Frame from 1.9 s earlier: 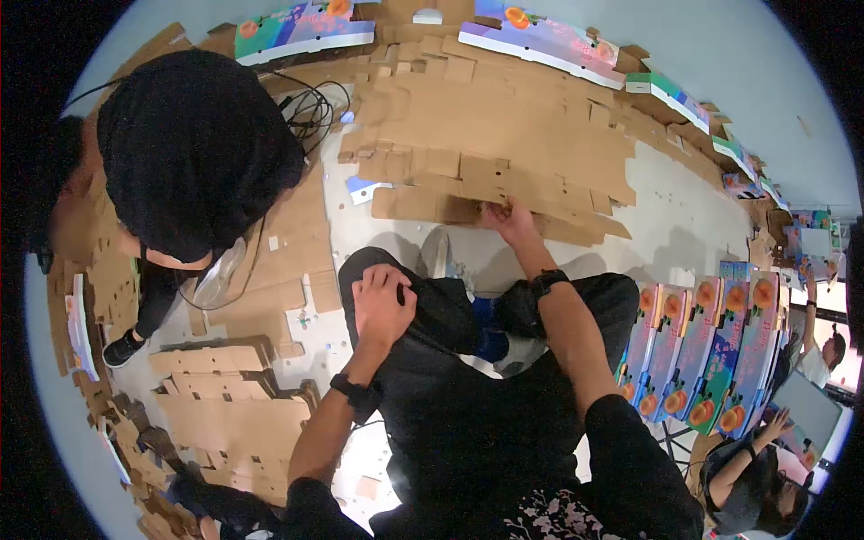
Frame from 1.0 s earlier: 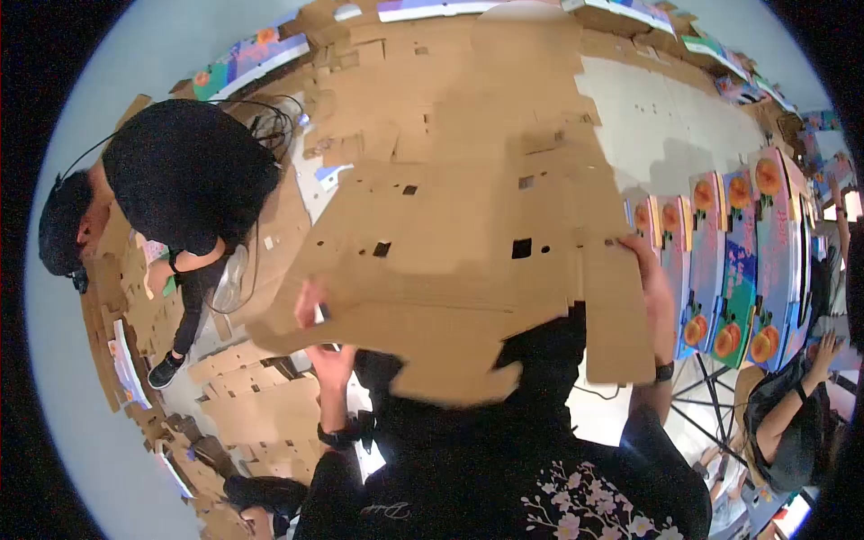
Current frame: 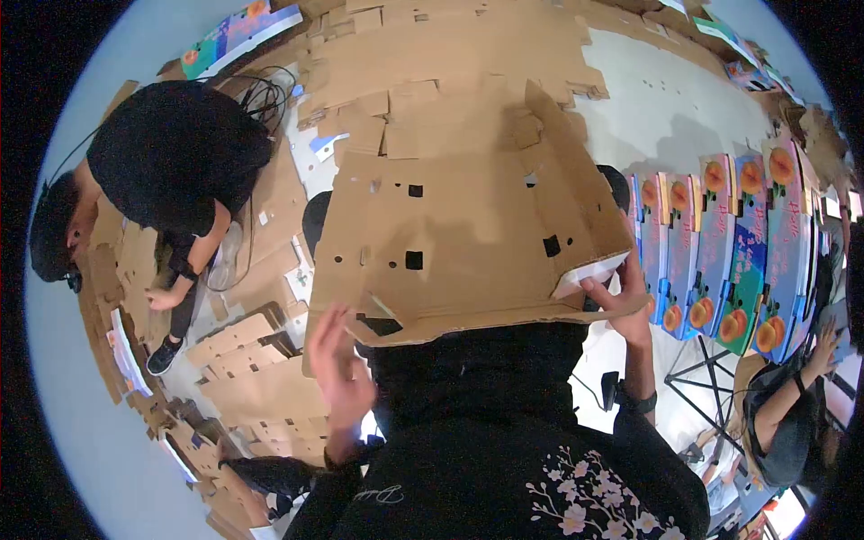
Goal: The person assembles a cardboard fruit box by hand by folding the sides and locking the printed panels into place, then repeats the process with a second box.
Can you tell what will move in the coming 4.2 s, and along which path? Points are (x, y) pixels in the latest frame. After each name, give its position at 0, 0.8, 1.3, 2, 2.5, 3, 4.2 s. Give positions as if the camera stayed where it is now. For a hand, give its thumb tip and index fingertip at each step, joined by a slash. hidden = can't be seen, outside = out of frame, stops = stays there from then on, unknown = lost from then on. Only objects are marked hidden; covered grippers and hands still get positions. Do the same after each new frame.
peach-printed cardboard fruit box: (470, 229) (461, 226) (454, 224) (462, 240) (461, 229) (464, 223) (413, 134)
left hand: (348, 353)/(342, 315) (400, 323)/(340, 273) (389, 332)/(409, 296) (387, 351)/(439, 307) (396, 273)/(380, 251) (388, 238)/(394, 221) (343, 227)/(255, 186)
right hand: (581, 283)/(621, 217) (567, 285)/(602, 216) (550, 310)/(545, 263) (548, 347)/(521, 291) (542, 271)/(543, 251) (542, 237)/(544, 226) (562, 253)/(576, 159)

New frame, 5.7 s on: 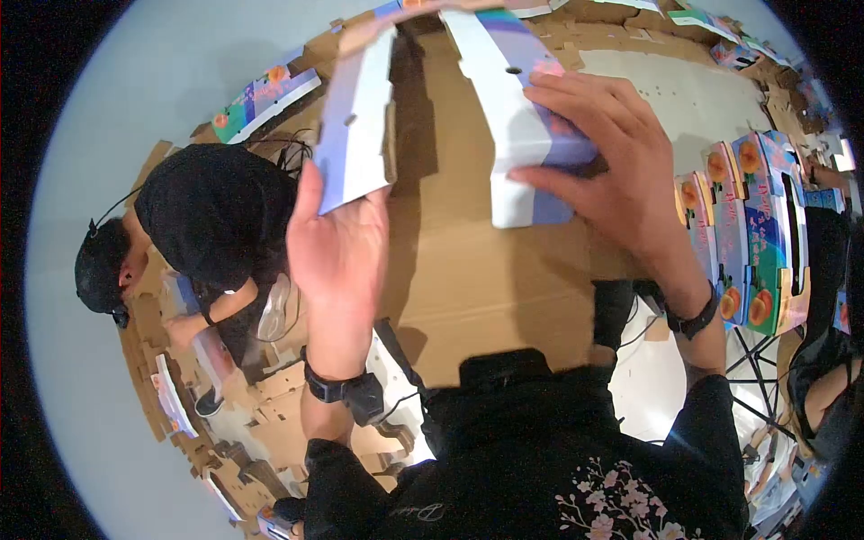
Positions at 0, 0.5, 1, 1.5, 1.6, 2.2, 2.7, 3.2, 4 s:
peach-printed cardboard fruit box: (452, 155) (482, 264) (499, 269) (501, 269) (502, 268) (498, 251) stops
left hand: (303, 167)/(333, 128) (419, 268)/(439, 256) (417, 345)/(405, 320) (462, 356)/(420, 302) (469, 350)/(409, 290) (455, 315)/(445, 278) (440, 301)/(412, 266) (428, 256)/(429, 245) (436, 262)/(437, 249)
right hand: (542, 169)/(541, 94) (555, 260)/(545, 229) (609, 304)/(622, 264) (585, 332)/(587, 268) (578, 326)/(588, 261) (568, 282)/(559, 250) (568, 272)/(577, 221) (554, 226)/(554, 215) (553, 228)/(554, 221)

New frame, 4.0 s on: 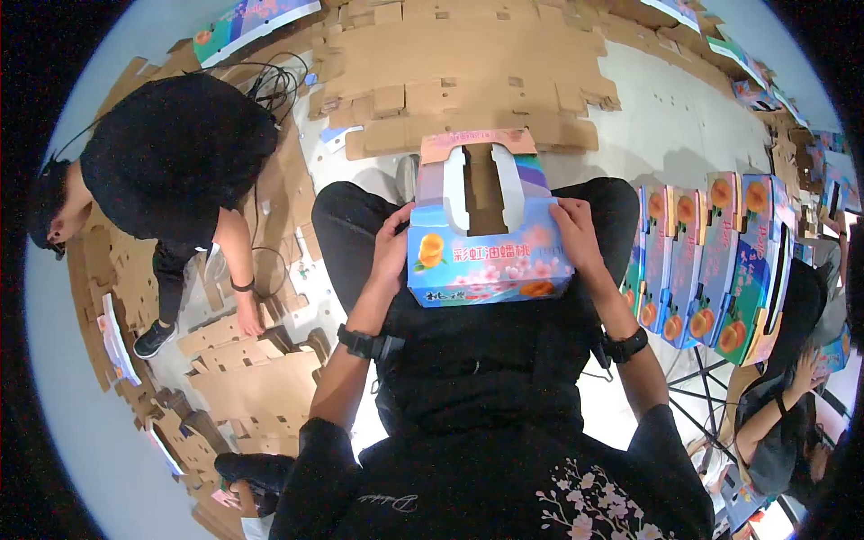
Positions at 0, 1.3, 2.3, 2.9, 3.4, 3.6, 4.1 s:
peach-printed cardboard fruit box: (483, 219) (487, 190) (803, 265) (783, 266) stops
peach-printed cardboard fruit box: (462, 57) (462, 57) (462, 57) (462, 57) (462, 57) (462, 57) (436, 48)
left hand: (416, 220)/(417, 205) (431, 236)/(405, 195) (356, 219)/(343, 197) (362, 211)/(345, 188) (357, 206)/(344, 189) stops
right hand: (551, 208)/(550, 201) (571, 222)/(574, 194) (821, 317)/(820, 313) (779, 220)/(778, 207) (472, 128)/(474, 143) (477, 122)/(470, 139) (460, 92)/(459, 96)

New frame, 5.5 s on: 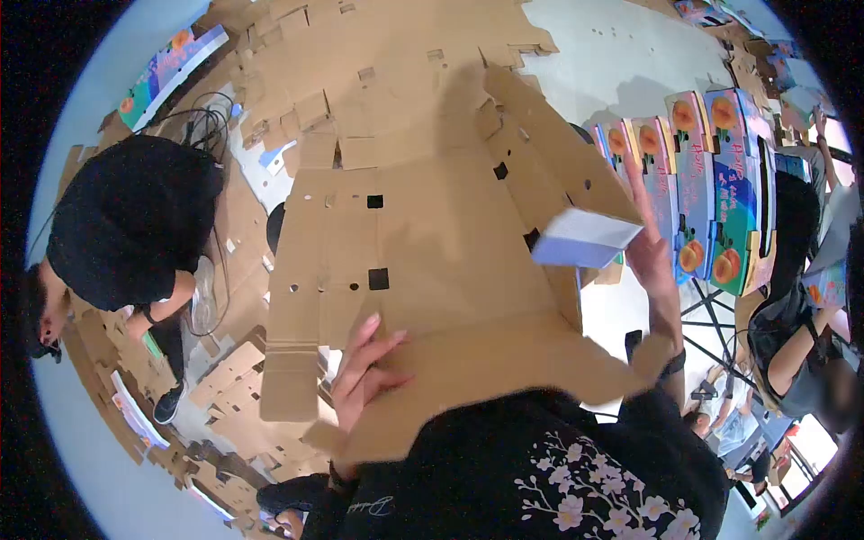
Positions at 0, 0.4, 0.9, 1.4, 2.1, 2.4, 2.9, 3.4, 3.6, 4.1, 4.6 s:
peach-printed cardboard fruit box: (439, 250) (438, 221) (428, 218) (427, 218) (423, 233) (434, 244) (431, 232) (437, 220) (436, 219) (435, 210) (411, 165)
left hand: (417, 377)/(403, 374) (419, 339)/(390, 310) (291, 395)/(276, 373) (325, 326)/(276, 284) (385, 358)/(397, 311) (376, 342)/(400, 314) (384, 311)/(370, 270) (353, 254)/(351, 236) (347, 252)/(355, 235) (355, 247)/(358, 229) (369, 280)/(339, 236)
right hand: (648, 236)/(621, 164) (599, 241)/(601, 198) (575, 250)/(586, 174) (572, 255)/(583, 176) (539, 316)/(495, 274) (544, 319)/(490, 276) (510, 273)/(498, 241) (515, 219)/(512, 199) (516, 214)/(509, 197) (509, 210)/(503, 193) (516, 215)/(525, 156)

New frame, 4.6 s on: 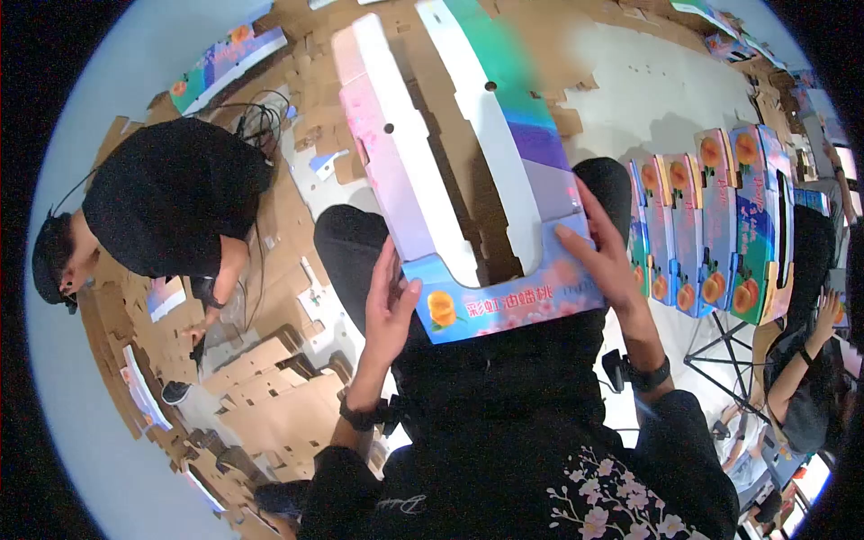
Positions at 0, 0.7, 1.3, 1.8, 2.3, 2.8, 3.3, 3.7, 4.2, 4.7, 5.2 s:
peach-printed cardboard fruit box: (466, 182) (447, 253) (416, 133) (398, 121) (444, 133) (475, 246) (475, 244) (475, 241) (472, 241) (465, 217) (464, 220)
left hand: (421, 282)/(396, 238) (337, 295)/(281, 207) (210, 225)/(245, 156) (227, 192)/(262, 114) (275, 166)/(303, 107) (388, 237)/(411, 217) (390, 323)/(355, 293) (415, 331)/(382, 294) (437, 320)/(390, 267) (409, 291)/(396, 247) (387, 225)/(385, 217)
right hand: (563, 232)/(572, 181) (609, 317)/(593, 255) (640, 246)/(660, 193) (517, 222)/(479, 224) (584, 164)/(558, 129) (549, 230)/(524, 226) (591, 287)/(596, 261) (571, 303)/(582, 253) (544, 298)/(559, 246) (540, 269)/(542, 262) (535, 218)/(531, 205)

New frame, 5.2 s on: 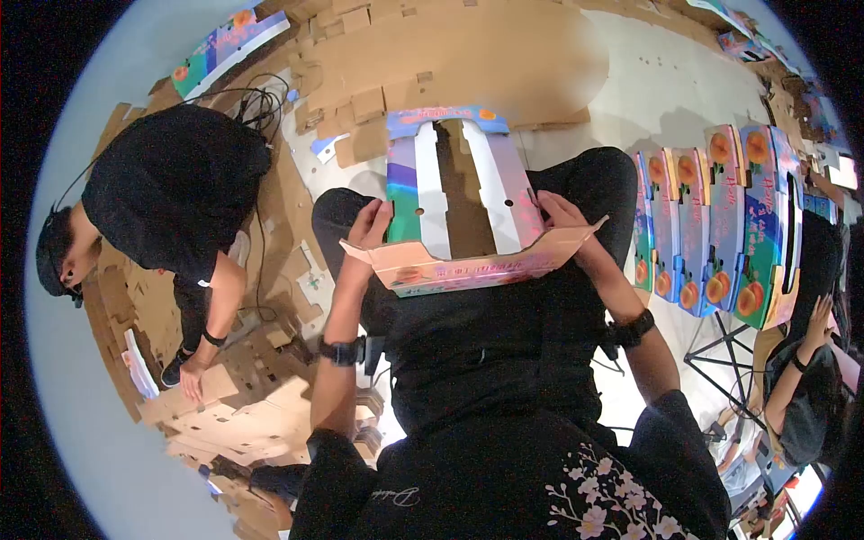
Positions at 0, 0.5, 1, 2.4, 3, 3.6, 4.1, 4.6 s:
peach-printed cardboard fruit box: (463, 205) (462, 205) (464, 203) (457, 155) (623, 120) (761, 226) (759, 216) (759, 216)
left hand: (383, 209)/(382, 201) (384, 208)/(390, 200) (375, 200)/(376, 173) (397, 215)/(351, 177) (482, 256)/(485, 234) (371, 239)/(372, 229) (356, 228)/(361, 224) (355, 224)/(358, 222)
right hand: (537, 206)/(533, 193) (538, 194)/(527, 193) (577, 185)/(570, 163) (557, 167)/(568, 137) (719, 182)/(719, 166) (785, 265)/(790, 261) (705, 161)/(710, 142) (457, 115)/(453, 128)

